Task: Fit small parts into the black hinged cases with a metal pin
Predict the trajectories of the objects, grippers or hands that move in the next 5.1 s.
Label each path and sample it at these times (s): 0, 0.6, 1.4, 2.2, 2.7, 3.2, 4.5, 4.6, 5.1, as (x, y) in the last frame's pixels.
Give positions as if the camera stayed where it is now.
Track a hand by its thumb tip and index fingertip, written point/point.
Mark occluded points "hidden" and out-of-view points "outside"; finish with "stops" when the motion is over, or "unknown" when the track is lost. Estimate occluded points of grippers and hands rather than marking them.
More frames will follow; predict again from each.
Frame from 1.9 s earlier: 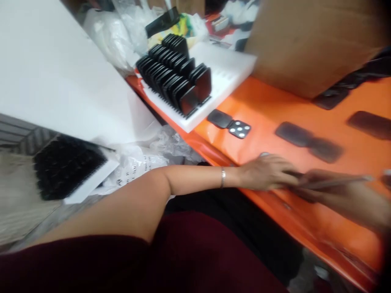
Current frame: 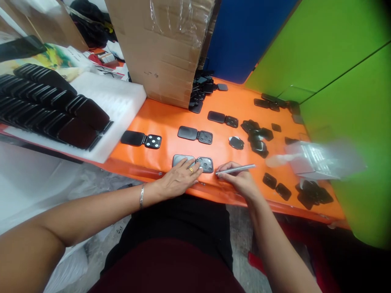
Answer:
silver metal pin tool: (236, 169) (222, 166) (216, 162) (221, 165) (217, 166) (213, 163) (219, 158) (218, 156) (211, 156)
left hand: (198, 179)/(203, 170) (204, 173)/(208, 171) (203, 172)/(210, 171) (202, 171)/(206, 169) (201, 174)/(209, 172) (202, 175)/(209, 174) (207, 173)/(209, 164) stops
right hand: (218, 173)/(221, 172) (211, 169)/(212, 169) (213, 172)/(210, 172) (210, 171)/(210, 170) (211, 172)/(209, 172) (214, 171)/(211, 173) (213, 162)/(211, 162) (213, 162)/(212, 163) (218, 165)/(215, 167)

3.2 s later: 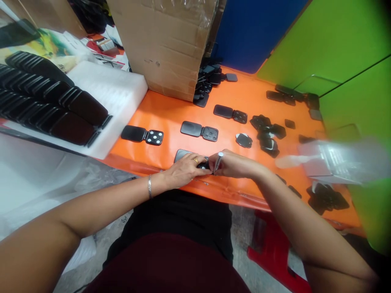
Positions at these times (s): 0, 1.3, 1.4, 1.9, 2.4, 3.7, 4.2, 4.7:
silver metal pin tool: (218, 162) (224, 157) (223, 155) (215, 155) (241, 157) (220, 154) (262, 168) (220, 159)
left hand: (205, 174)/(213, 173) (210, 172)/(212, 163) (210, 172)/(213, 162) (212, 172)/(214, 164) (211, 172)/(214, 164) (211, 172)/(215, 163) (209, 172)/(212, 165) (206, 171)/(208, 168)
right hand: (218, 171)/(215, 173) (217, 161)/(216, 161) (217, 161)/(216, 162) (223, 164)/(219, 166) (225, 163)/(225, 161) (218, 162)/(216, 165) (246, 171)/(243, 170) (213, 166)/(214, 164)

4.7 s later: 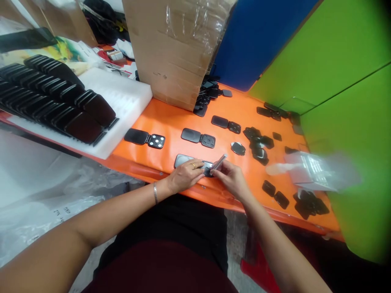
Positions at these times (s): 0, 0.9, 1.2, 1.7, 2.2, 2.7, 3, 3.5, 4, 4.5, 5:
silver metal pin tool: (218, 164) (224, 173) (236, 170) (216, 173) (218, 169) (225, 170) (238, 169) (213, 169) (216, 164) (212, 164) (234, 161)
left hand: (205, 174)/(206, 172) (204, 175)/(210, 174) (204, 175)/(211, 175) (206, 175)/(208, 172) (204, 176)/(210, 176) (205, 179)/(211, 178) (205, 177)/(208, 174) stops
right hand: (211, 170)/(212, 169) (219, 185)/(218, 183) (225, 176)/(223, 174) (211, 174)/(209, 177) (213, 178)/(212, 179) (220, 182)/(219, 180) (225, 172)/(225, 171) (209, 170)/(207, 172) (210, 172)/(210, 171) (211, 172)/(209, 172) (219, 168)/(219, 165)

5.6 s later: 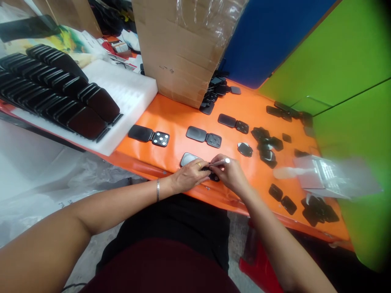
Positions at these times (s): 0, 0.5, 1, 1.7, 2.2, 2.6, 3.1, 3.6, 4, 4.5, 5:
silver metal pin tool: (219, 163) (219, 162) (219, 159) (262, 174) (259, 174) (259, 174) (259, 174) (259, 171) (257, 171) (238, 176) (230, 172)
black hinged case: (200, 167) (201, 167) (202, 167) (205, 168) (187, 144) (160, 119) stops
black hinged case: (204, 137) (204, 137) (204, 137) (204, 137) (204, 137) (204, 137) (204, 137) (207, 137) (208, 166) (205, 165) (204, 165)
left hand: (210, 177)/(211, 175) (208, 176)/(209, 169) (208, 176)/(209, 169) (201, 176)/(204, 161) (188, 140)/(194, 137) (161, 115)/(170, 117) (159, 116)/(167, 118) (208, 145)/(207, 134) (210, 172)/(211, 162) (214, 175)/(218, 163) (215, 177)/(219, 164)
right hand: (210, 165)/(212, 167) (212, 166)/(211, 166) (212, 167)/(212, 166) (243, 168)/(246, 167) (240, 167)/(243, 166) (240, 167)/(242, 166) (239, 167)/(241, 166) (245, 166)/(244, 164) (246, 166)/(242, 166) (225, 174)/(226, 176) (221, 175)/(220, 174)

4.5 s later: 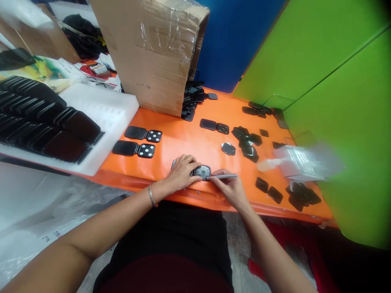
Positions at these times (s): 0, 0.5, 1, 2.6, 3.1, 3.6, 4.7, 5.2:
silver metal pin tool: (222, 176) (216, 173) (217, 172) (214, 162) (228, 163) (213, 164) (222, 169) (213, 168)
left hand: (202, 178)/(204, 167) (204, 180)/(205, 167) (204, 180)/(204, 167) (206, 179)/(208, 170) (205, 179)/(207, 171) (205, 180)/(208, 171) (205, 180)/(204, 169) (199, 179)/(203, 174)
right hand: (211, 176)/(213, 177) (208, 177)/(207, 177) (210, 181)/(211, 181) (212, 169)/(210, 170) (215, 169)/(218, 167) (210, 169)/(208, 169) (211, 172)/(213, 171) (206, 173)/(205, 173)

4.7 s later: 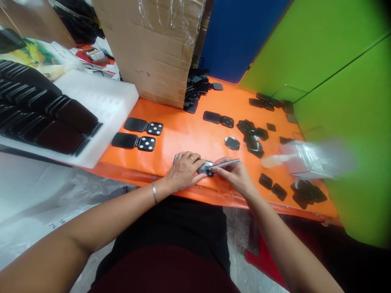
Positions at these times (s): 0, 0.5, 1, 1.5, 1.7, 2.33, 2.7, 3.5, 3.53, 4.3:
silver metal pin tool: (225, 164) (215, 163) (214, 163) (218, 158) (226, 157) (209, 159) (209, 158) (216, 160) stops
left hand: (206, 175)/(206, 164) (200, 174)/(205, 169) (201, 174)/(204, 170) (201, 174)/(205, 169) (201, 175)/(205, 170) (198, 172)/(200, 163) stops
right hand: (213, 167)/(215, 166) (208, 168)/(206, 168) (209, 168)/(207, 168) (211, 172)/(211, 169) (215, 166)/(216, 162) (204, 163)/(202, 163) (202, 163)/(202, 163) (207, 169)/(207, 166) (207, 169)/(206, 167) (209, 176)/(209, 173)

